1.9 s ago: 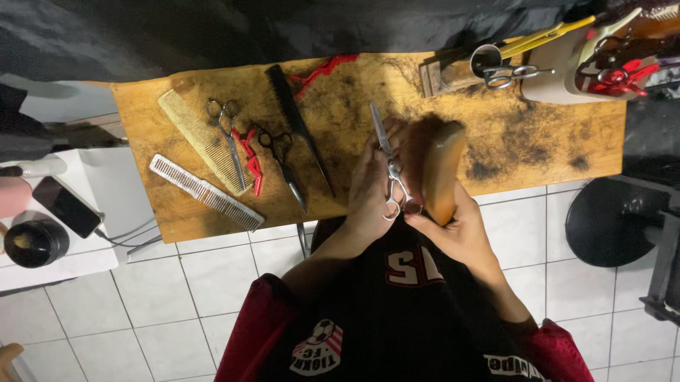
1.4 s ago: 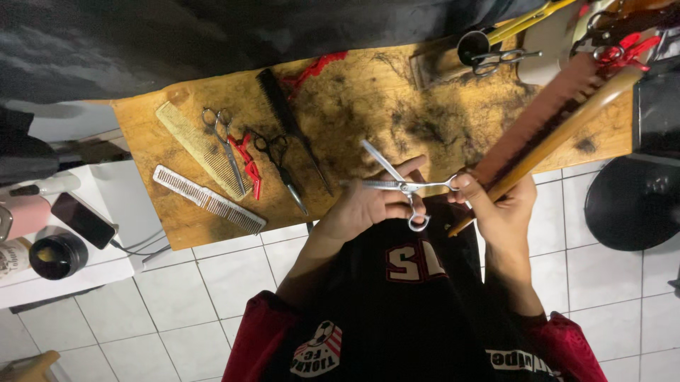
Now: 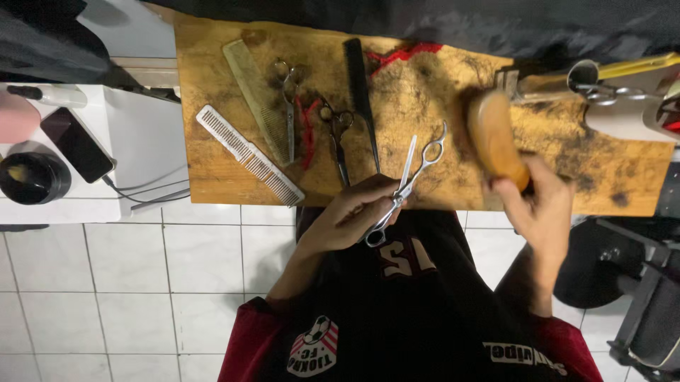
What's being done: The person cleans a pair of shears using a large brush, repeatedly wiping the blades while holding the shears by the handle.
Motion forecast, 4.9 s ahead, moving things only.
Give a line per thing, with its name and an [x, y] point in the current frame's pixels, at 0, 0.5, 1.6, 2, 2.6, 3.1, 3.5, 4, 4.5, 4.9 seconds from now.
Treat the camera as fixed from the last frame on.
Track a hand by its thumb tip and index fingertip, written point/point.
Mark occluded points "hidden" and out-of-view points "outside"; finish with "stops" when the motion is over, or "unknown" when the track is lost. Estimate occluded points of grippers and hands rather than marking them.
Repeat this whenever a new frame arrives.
silver thinning shears: [401, 194] [396, 179] [391, 175] [390, 176] [393, 178] [372, 143] [374, 132] [385, 140] [396, 152] [411, 163]
large wooden brush: [493, 136] [460, 146] [436, 155] [418, 185] [470, 123] [408, 201] [397, 202] [389, 208] [400, 224] [444, 139]
left hand: [385, 205]/[404, 183] [380, 189]/[398, 162] [376, 189]/[392, 158] [378, 187]/[395, 177] [377, 189]/[393, 164] [355, 154]/[374, 146] [327, 134]/[378, 106] [307, 138]/[390, 108] [316, 139]/[405, 122] [358, 142]/[420, 137]
right hand: [495, 179]/[505, 161] [476, 192]/[481, 173] [462, 185]/[471, 162] [445, 216]/[449, 181] [479, 167]/[495, 143] [437, 229]/[441, 196] [429, 230]/[434, 199] [422, 237]/[430, 214] [436, 249]/[433, 226] [461, 184]/[462, 167]

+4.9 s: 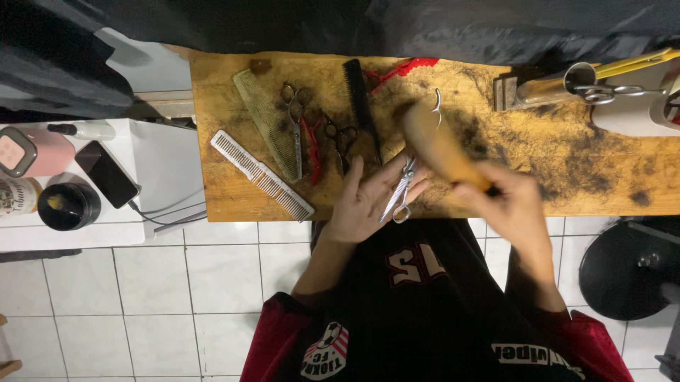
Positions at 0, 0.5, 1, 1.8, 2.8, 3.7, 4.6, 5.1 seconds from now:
silver thinning shears: [408, 173] [394, 153] [403, 173] [399, 162] [392, 161] [381, 158] [397, 158] [399, 153]
large wooden brush: [440, 149] [434, 194] [433, 152] [407, 191] [430, 154] [432, 153] [410, 220] [401, 237]
left hand: [355, 155]/[416, 147] [390, 181]/[394, 147] [400, 193]/[384, 132] [401, 200]/[376, 131] [345, 150]/[371, 131] [338, 147]/[376, 134] [324, 147]/[394, 138] [320, 147]/[393, 132]
right hand: [459, 191]/[460, 175] [462, 231]/[455, 211] [450, 185]/[463, 170] [438, 222]/[444, 186] [448, 193]/[456, 164] [453, 195]/[455, 179] [441, 242]/[435, 219] [438, 251]/[433, 223]

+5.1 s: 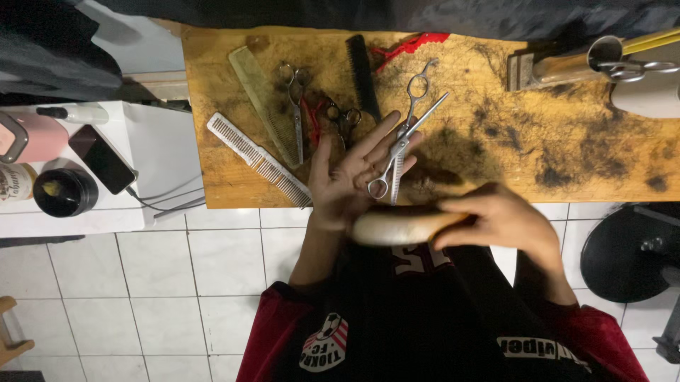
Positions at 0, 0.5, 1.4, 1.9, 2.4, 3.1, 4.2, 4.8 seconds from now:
silver thinning shears: [403, 140] [397, 138] [401, 161] [407, 164] [402, 158] [412, 169] [414, 173] [417, 161]
large wooden brush: [404, 227] [400, 231] [462, 121] [457, 135] [508, 108] [482, 117] [463, 148] [433, 195]
left hand: [321, 133]/[397, 117] [315, 137]/[386, 110] [402, 181]/[398, 128] [405, 186]/[407, 141] [392, 173]/[407, 144] [407, 186]/[415, 152] [410, 194]/[415, 153] [403, 189]/[408, 160]
right hand: [442, 241]/[437, 212] [443, 247]/[439, 211] [477, 164]/[495, 134] [470, 172]/[493, 136] [508, 167]/[500, 160] [494, 163]/[507, 142] [480, 192]/[484, 163] [463, 223]/[475, 183]

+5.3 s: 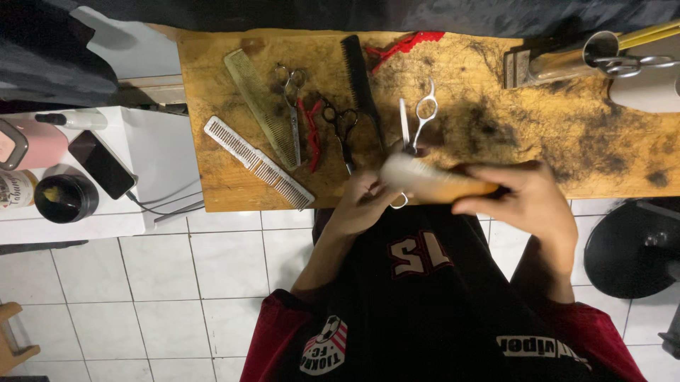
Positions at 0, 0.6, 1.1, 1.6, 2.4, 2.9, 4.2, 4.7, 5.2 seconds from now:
silver thinning shears: [410, 152] [402, 158] [403, 177] [434, 201] [453, 195] [436, 202] [567, 215] [541, 205] [555, 192]
large wooden brush: [431, 180] [416, 198] [412, 207] [445, 220] [517, 201] [493, 205] outside [651, 224] [621, 157]
left hand: [401, 192]/[412, 182] [392, 197]/[393, 149] [400, 205]/[403, 177] [415, 228]/[416, 219] [447, 210]/[458, 194] [426, 217]/[439, 205] [532, 248]/[520, 247] [545, 217]/[559, 204] [539, 201]/[565, 177]
right hand: [466, 211]/[471, 172] [448, 223]/[451, 182] [446, 233]/[451, 197] [461, 251]/[479, 220] [517, 233]/[540, 204] [493, 242]/[512, 221] [647, 231]/[634, 223] [577, 232]/[566, 224] [618, 200]/[636, 184]

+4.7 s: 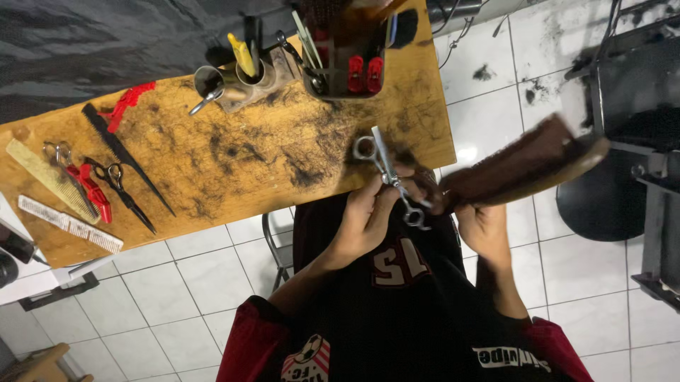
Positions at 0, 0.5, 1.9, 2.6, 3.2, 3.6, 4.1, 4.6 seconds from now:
silver thinning shears: [392, 179] [399, 163] [397, 159] [395, 163] [410, 162] [402, 160] stops
large wooden brush: [523, 170] [478, 105] [473, 113] [446, 167] [423, 195] [446, 163] [453, 151] [467, 114]
left hand: [399, 190]/[410, 174] [392, 175]/[398, 147] [394, 189]/[405, 145] [385, 195]/[409, 146] [400, 196]/[417, 171] [396, 196]/[415, 139] [362, 159]/[411, 140] [348, 129]/[422, 134]
right hand: [458, 195]/[442, 189] [487, 152]/[501, 130] [482, 155]/[496, 135] [465, 191]/[470, 165] [451, 214]/[455, 182] [472, 191]/[476, 162] [476, 181]/[475, 160] [481, 159]/[480, 143]

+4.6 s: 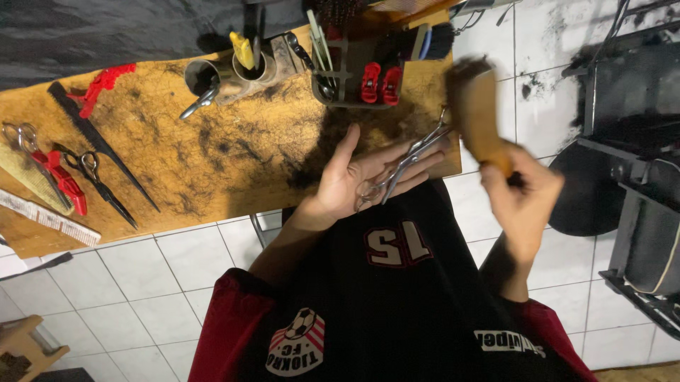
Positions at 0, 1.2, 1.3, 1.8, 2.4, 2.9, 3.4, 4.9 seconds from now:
silver thinning shears: [405, 161] [406, 162] [407, 159] [398, 182] [400, 169] [394, 165] [391, 164] [404, 166]
large wooden brush: [478, 117] [583, 144] [548, 142] [452, 157] [493, 112] [472, 118] [467, 125] [383, 221]
left hand: [354, 128]/[431, 136] [422, 171]/[423, 157] [416, 178]/[418, 140] [397, 204]/[425, 142] [357, 129]/[430, 127] [343, 119]/[420, 122] [341, 118]/[420, 124] [356, 120]/[435, 125]
right hand: [488, 166]/[489, 149] [558, 193]/[523, 188] [537, 191]/[510, 186] [469, 186]/[481, 156] [496, 158]/[517, 139] [481, 160]/[500, 140] [482, 163]/[495, 142] [425, 226]/[430, 205]

